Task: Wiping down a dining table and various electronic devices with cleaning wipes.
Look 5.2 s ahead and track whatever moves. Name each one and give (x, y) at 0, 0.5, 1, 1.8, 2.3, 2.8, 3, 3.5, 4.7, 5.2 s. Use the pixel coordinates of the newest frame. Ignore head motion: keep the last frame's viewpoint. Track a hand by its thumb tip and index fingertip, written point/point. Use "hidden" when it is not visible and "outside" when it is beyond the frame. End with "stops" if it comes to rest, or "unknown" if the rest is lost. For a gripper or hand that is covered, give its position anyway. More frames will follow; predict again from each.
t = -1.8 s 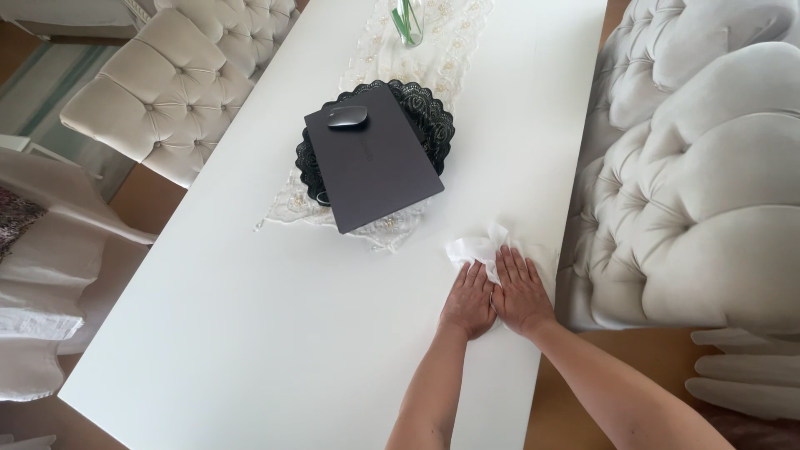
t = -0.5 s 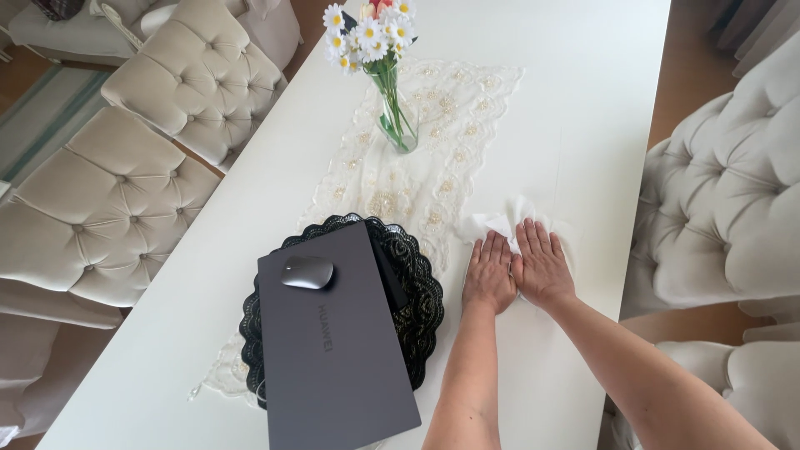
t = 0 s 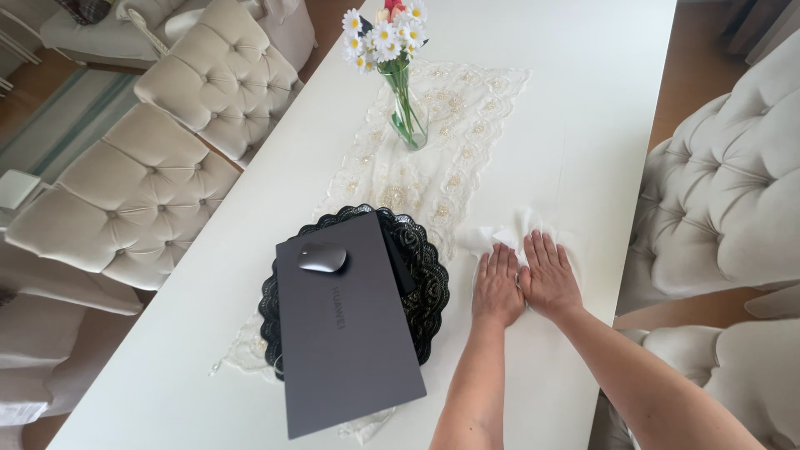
white cleaning wipe: (518, 243) (514, 347) outside (555, 329) (584, 195) (589, 166) (586, 182) (516, 328) outside outside
left hand: (522, 272)/(510, 248) (518, 395)/(510, 370) outside (552, 370)/(546, 347) (583, 223)/(577, 212) (585, 192)/(580, 173) (585, 210)/(578, 190) (522, 374)/(513, 346) outside outside
right hand: (524, 267)/(529, 236) (519, 385)/(523, 344) outside (552, 363)/(567, 329) (584, 221)/(596, 192) (588, 188)/(600, 162) (585, 206)/(597, 178) (521, 363)/(525, 325) outside outside/(430, 445)

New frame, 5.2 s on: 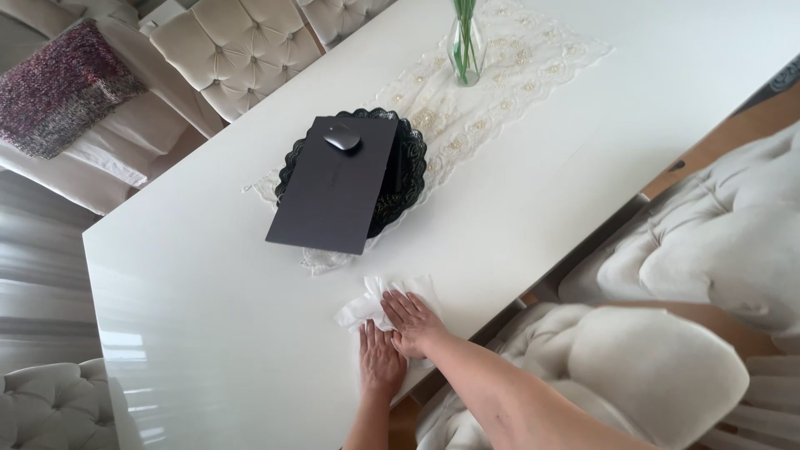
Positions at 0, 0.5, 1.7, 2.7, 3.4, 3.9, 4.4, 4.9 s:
white cleaning wipe: (381, 310) (449, 217) (558, 131) (646, 58) (646, 17) outside outside outside
left hand: (399, 342)/(391, 328) (469, 250)/(462, 240) (580, 156)/(560, 152) (670, 78)/(643, 77) (671, 25)/(647, 28) outside outside outside
right hand: (393, 332)/(386, 301) (464, 240)/(457, 213) (575, 149)/(560, 126) (664, 72)/(644, 55) (659, 32)/(639, 17) (640, 3)/outside outside outside

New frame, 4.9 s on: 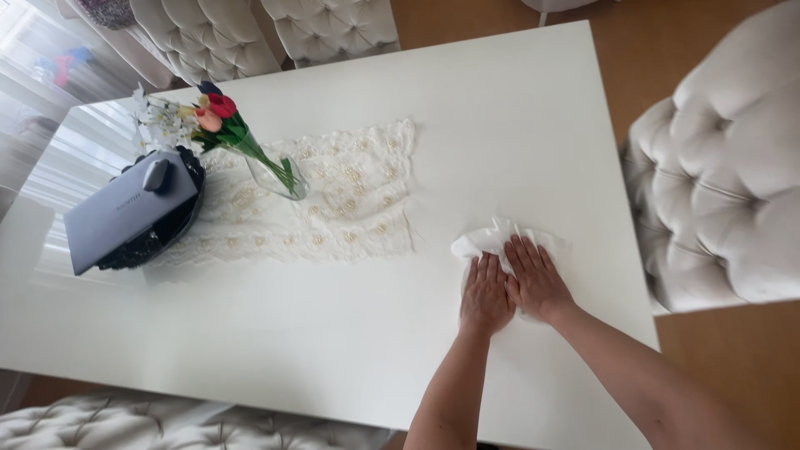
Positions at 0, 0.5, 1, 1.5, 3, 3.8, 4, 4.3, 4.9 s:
white cleaning wipe: (504, 250) (587, 356) (587, 329) (568, 196) (553, 47) (563, 187) (577, 255) (591, 336) (593, 407)
left hand: (511, 282)/(499, 259) (595, 409)/(580, 379) (590, 374)/(577, 351) (569, 223)/(562, 207) (552, 64)/(547, 52) (568, 218)/(560, 206) (581, 287)/(572, 269) (592, 376)/(581, 353) outside/(580, 420)
right hand: (510, 277)/(509, 245) (590, 396)/(596, 354) (586, 365)/(597, 326) (567, 220)/(574, 187) (554, 66)/(561, 44) (565, 214)/(571, 182) (577, 282)/(585, 247) (589, 366)/(600, 325) (594, 447)/(607, 403)

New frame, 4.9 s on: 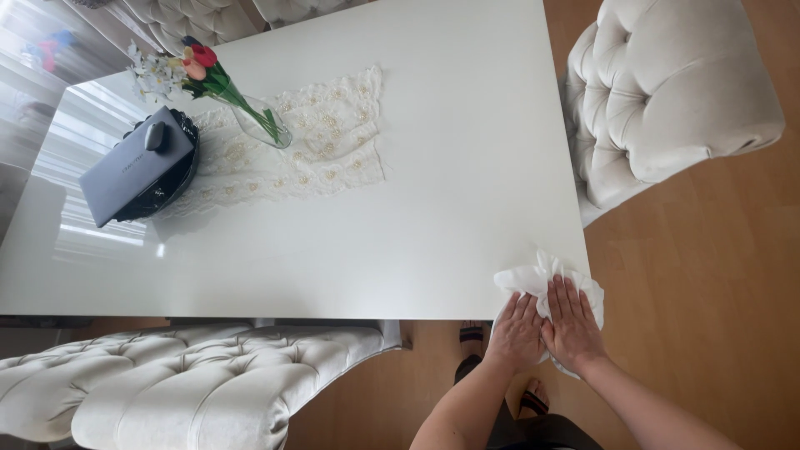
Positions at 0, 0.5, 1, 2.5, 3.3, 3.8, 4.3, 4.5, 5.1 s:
white cleaning wipe: (544, 290) (537, 225) (508, 135) (467, 52) (478, 216) (500, 249) (483, 198) (483, 192) (475, 152)
left hand: (545, 330)/(537, 306) (537, 259)/(530, 249) (507, 153)/(503, 146) (465, 59)/(456, 50) (488, 244)/(481, 231) (492, 240)/(493, 248) (419, 153)/(413, 156) (492, 193)/(476, 173) (475, 167)/(470, 146)
right hand: (544, 320)/(553, 282) (535, 252)/(543, 215) (509, 154)/(513, 124) (469, 66)/(469, 41) (482, 236)/(478, 203) (492, 225)/(498, 233) (548, 120)/(557, 122) (497, 179)/(494, 153) (477, 157)/(487, 125)

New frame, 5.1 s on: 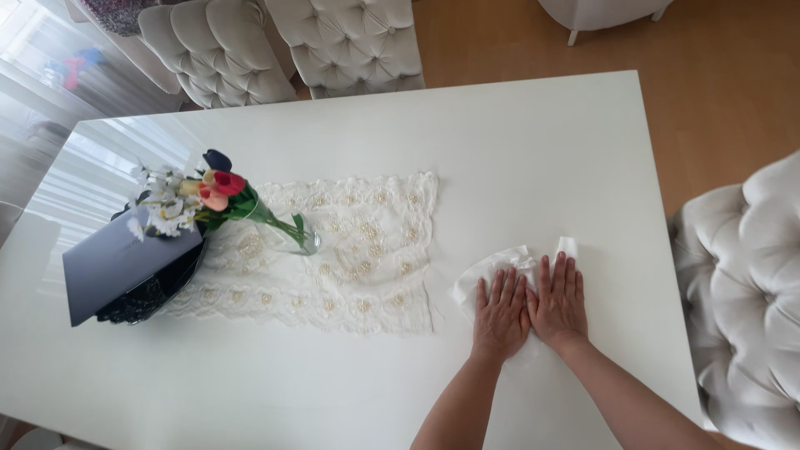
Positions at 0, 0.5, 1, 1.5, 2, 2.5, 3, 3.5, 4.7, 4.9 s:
white cleaning wipe: (525, 278) (510, 194) (510, 145) (508, 118) (506, 128) (508, 236) (504, 384) (479, 374) (444, 270) (426, 260)
left hand: (525, 306)/(521, 275) (515, 212)/(513, 184) (513, 161)/(513, 139) (511, 133)/(507, 113) (511, 143)/(507, 124) (515, 261)/(511, 235) (518, 418)/(513, 377) (489, 402)/(485, 364) (439, 240)/(444, 224) (406, 232)/(410, 226)
right hand: (528, 289)/(547, 254) (517, 202)/(521, 175) (516, 152)/(522, 128) (513, 125)/(517, 102) (514, 135)/(518, 111) (518, 247)/(524, 217) (517, 401)/(521, 362) (486, 388)/(490, 351) (453, 238)/(448, 219) (448, 242)/(441, 231)

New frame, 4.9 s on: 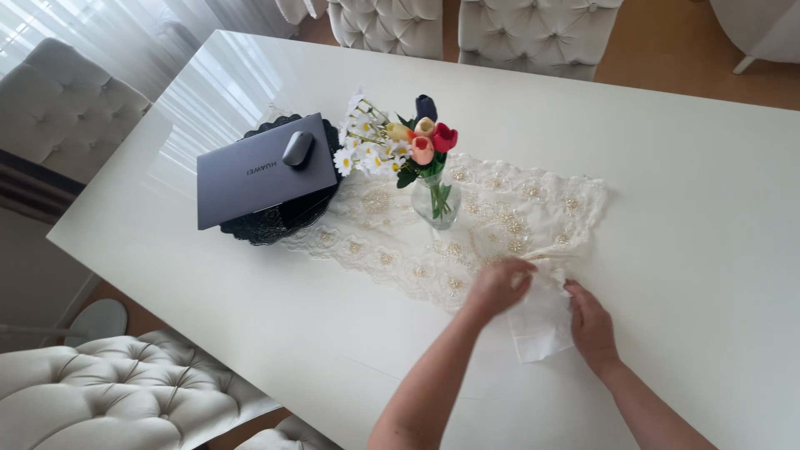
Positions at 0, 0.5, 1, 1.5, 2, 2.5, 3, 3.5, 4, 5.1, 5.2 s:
white cleaning wipe: (538, 312) (472, 240) (472, 220) (537, 229) (559, 252) (551, 254) (564, 286) (527, 272) (510, 294) (577, 286) (575, 278)
glass vase with flowers: (432, 185) (408, 188) (452, 195) (485, 231) (500, 280) (506, 294) (511, 322) (441, 298) (490, 323) (503, 371) (493, 368)
left hand: (530, 279)/(535, 273) (440, 176)/(413, 162) (482, 196)/(476, 170) (523, 200)/(502, 152) (549, 222)/(526, 158) (562, 239)/(522, 170) (559, 272)/(548, 213) (470, 201)/(445, 174) (550, 247)/(525, 223) (534, 306)/(532, 262) (528, 293)/(528, 253)
right hand: (573, 301)/(566, 284) (500, 226)/(489, 214) (488, 213)/(497, 173) (535, 219)/(538, 178) (569, 222)/(555, 177) (521, 246)/(539, 193) (557, 226)/(531, 211) (519, 273)/(518, 234) (464, 270)/(584, 216) (539, 338)/(523, 246) (524, 332)/(514, 241)

